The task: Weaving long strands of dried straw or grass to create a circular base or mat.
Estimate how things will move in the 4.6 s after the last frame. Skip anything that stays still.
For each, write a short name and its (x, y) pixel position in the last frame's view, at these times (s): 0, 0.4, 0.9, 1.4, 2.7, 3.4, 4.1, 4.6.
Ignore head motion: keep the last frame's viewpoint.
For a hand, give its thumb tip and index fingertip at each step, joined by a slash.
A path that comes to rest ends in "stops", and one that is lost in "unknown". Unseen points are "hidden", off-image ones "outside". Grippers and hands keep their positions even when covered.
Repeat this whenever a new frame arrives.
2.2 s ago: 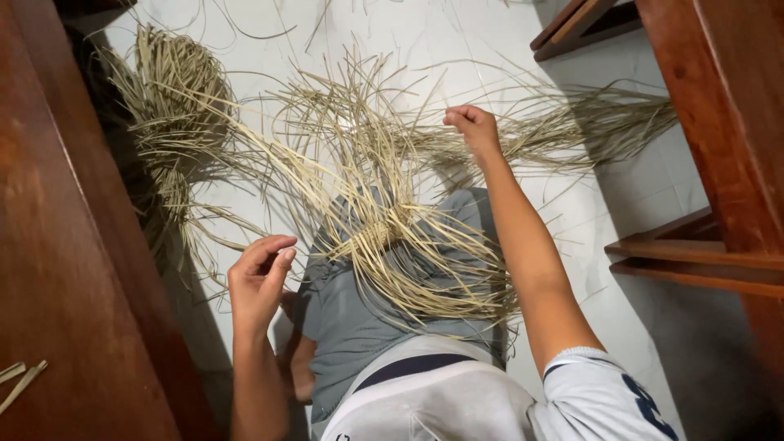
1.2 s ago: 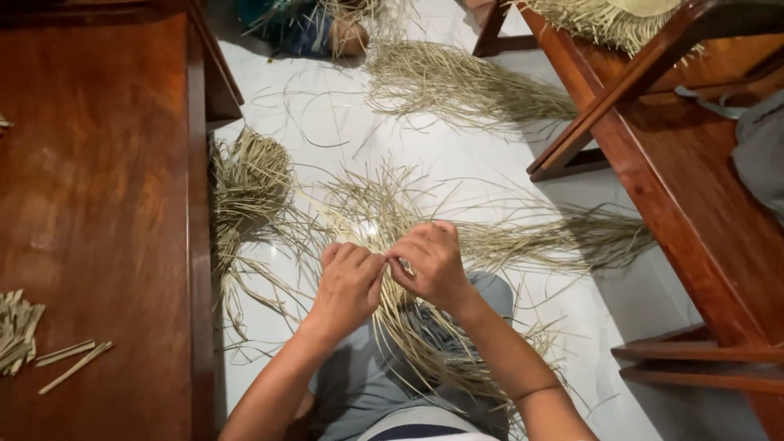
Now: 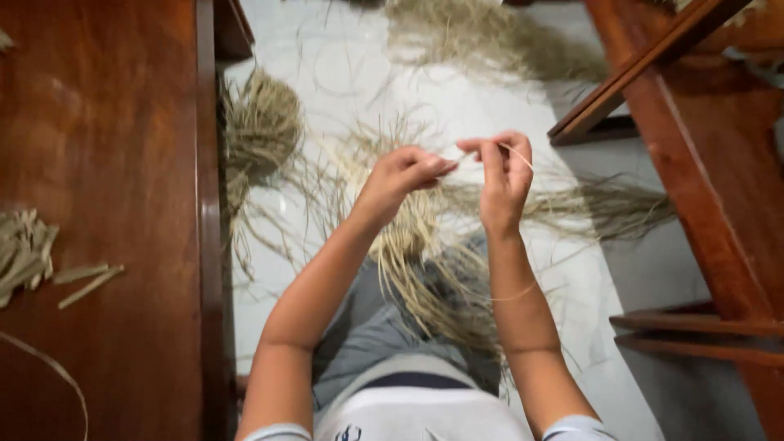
single straw strand: (500, 145) (500, 159) (470, 193) (405, 238) (418, 233) hidden hidden hidden
left hand: (437, 163)/(434, 167) (435, 180)/(437, 184) (296, 221)/(301, 215) (257, 243)/(245, 230) (392, 239)/(391, 240) stops
right hand: (477, 141)/(471, 147) (487, 148)/(489, 150) (656, 164)/(657, 162) (432, 238)/(430, 231) (494, 185)/(477, 190) (402, 238)/(402, 237) (395, 211)/(400, 213) (403, 239)/(408, 243)

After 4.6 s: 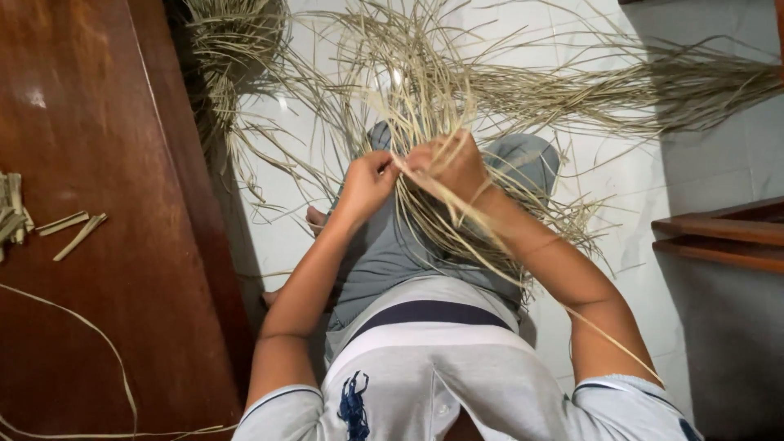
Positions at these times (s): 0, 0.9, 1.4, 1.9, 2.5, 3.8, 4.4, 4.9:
left hand: (396, 168)/(399, 168) (401, 174)/(404, 165) (406, 169)/(408, 167) (402, 172)/(402, 167) (412, 167)/(401, 118) (420, 176)/(415, 167) (418, 176)/(416, 170) (420, 180)/(415, 180)
right hand: (411, 159)/(418, 162) (410, 168)/(414, 165) (409, 182)/(425, 182) (407, 173)/(414, 170) (411, 171)/(414, 167) (418, 169)/(427, 172) (418, 175)/(419, 175) (413, 177)/(423, 180)

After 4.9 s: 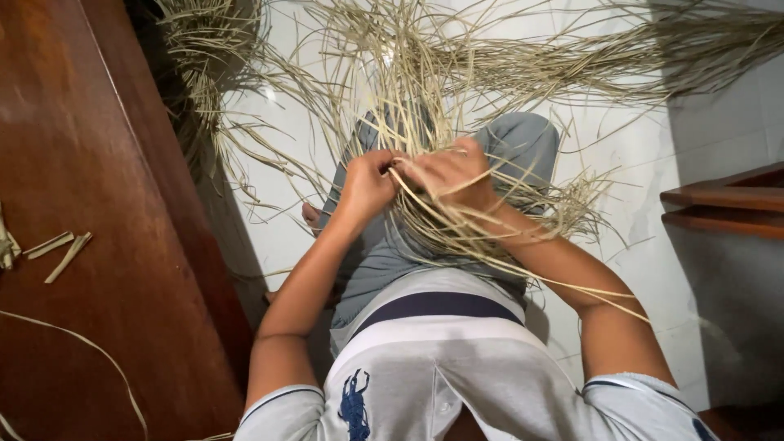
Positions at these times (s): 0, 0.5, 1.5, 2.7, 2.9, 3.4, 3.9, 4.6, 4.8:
partly woven straw mat: (409, 175) (409, 175) (416, 173) (412, 170) (408, 172) (416, 151) (415, 143) (404, 144) (396, 162)
left hand: (412, 167)/(407, 167) (403, 171)/(403, 166) (412, 172)/(408, 173) (410, 172)/(403, 176) (409, 169)/(401, 166) (410, 143)/(410, 146) (412, 136)/(404, 109) (365, 156)/(361, 150) (365, 163)/(366, 163)
right hand: (406, 165)/(416, 167) (410, 168)/(416, 168) (409, 132)/(419, 144) (409, 199)/(414, 197) (388, 223)/(400, 166) (739, 132)/(738, 100) (407, 190)/(416, 158) (402, 191)/(407, 156) (422, 265)/(422, 241)

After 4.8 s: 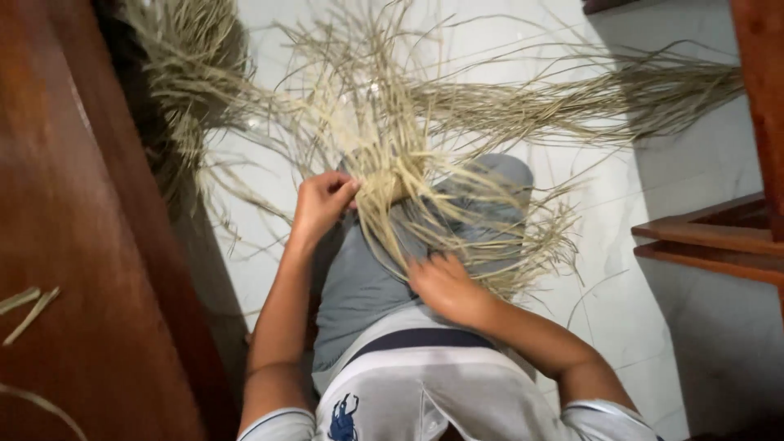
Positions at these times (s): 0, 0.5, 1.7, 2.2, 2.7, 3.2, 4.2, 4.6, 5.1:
partly woven straw mat: (383, 184) (385, 175) (368, 170) (360, 170) (359, 170) (350, 167) stops
single straw strand: hidden hidden hidden hidden hidden hidden (392, 103) outside (374, 57)
left hand: (353, 185)/(354, 185) (348, 184)/(349, 186) (332, 192)/(332, 196) (321, 198)/(322, 196) (319, 196)/(317, 186) (296, 67)/(265, 6) (369, 109)/(377, 116) outside outside
right hand: (410, 285)/(410, 262) (494, 72)/(488, 73) (457, 60)/(471, 42) (452, 60)/(441, 64) (446, 58)/(453, 63) outside (384, 36)/(384, 38) outside outside

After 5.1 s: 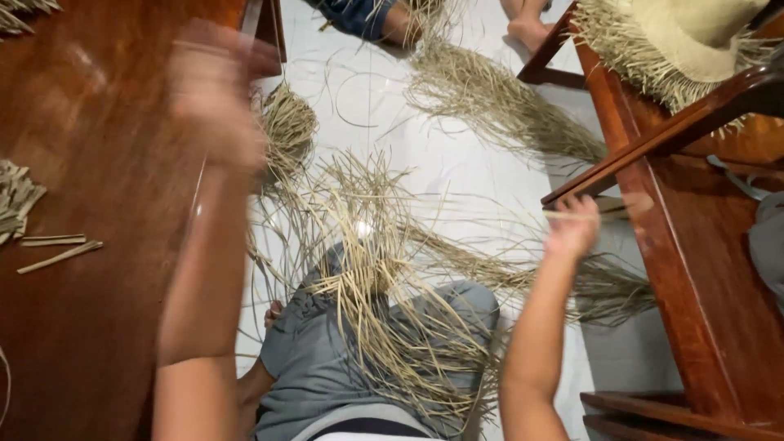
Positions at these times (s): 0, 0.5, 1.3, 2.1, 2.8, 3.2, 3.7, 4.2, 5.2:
partly woven straw mat: (361, 279) (361, 279) (361, 279) (364, 276) (365, 283) (369, 284) (371, 260) (371, 268) (369, 267)
single straw strand: (416, 206) (459, 186) (334, 272) (394, 260) (366, 273) hidden hidden hidden hidden
left hand: (217, 53)/(245, 44) (441, 184)/(452, 192) (283, 238)/(289, 213) (343, 274)/(342, 276) (346, 281)/(345, 281) (356, 275)/(357, 274) (352, 251)/(347, 257) (355, 259)/(359, 258) (352, 259)/(355, 249)
right hand: (591, 205)/(591, 196) (451, 182)/(457, 178) (371, 269)/(372, 265) (469, 235)/(477, 242) (375, 282)/(390, 276) (371, 272)/(389, 271) (361, 254)/(359, 246) (364, 258)/(363, 254) (357, 258)/(363, 255)

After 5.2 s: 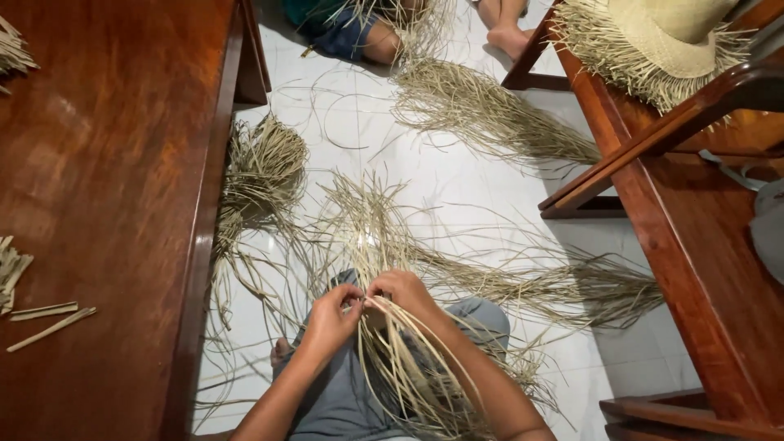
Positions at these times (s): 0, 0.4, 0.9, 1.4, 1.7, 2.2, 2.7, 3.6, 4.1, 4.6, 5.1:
left hand: (359, 307)/(362, 296) (362, 312)/(359, 309) (366, 319)/(368, 313) (356, 319)/(363, 314) (360, 312)/(361, 313) (356, 309)/(354, 302) (359, 314)/(362, 312) (369, 325)/(362, 315) (366, 324)/(365, 315) (361, 320)/(361, 321) (366, 316)/(367, 310)
right hand: (364, 305)/(370, 301) (370, 313)/(365, 302) (364, 303)/(372, 303) (380, 306)/(366, 307) (364, 320)/(369, 319) (371, 306)/(372, 283) (365, 321)/(377, 322) (369, 309)/(368, 310) (375, 318)/(372, 301) (376, 314)/(373, 314) (377, 288)/(379, 294)

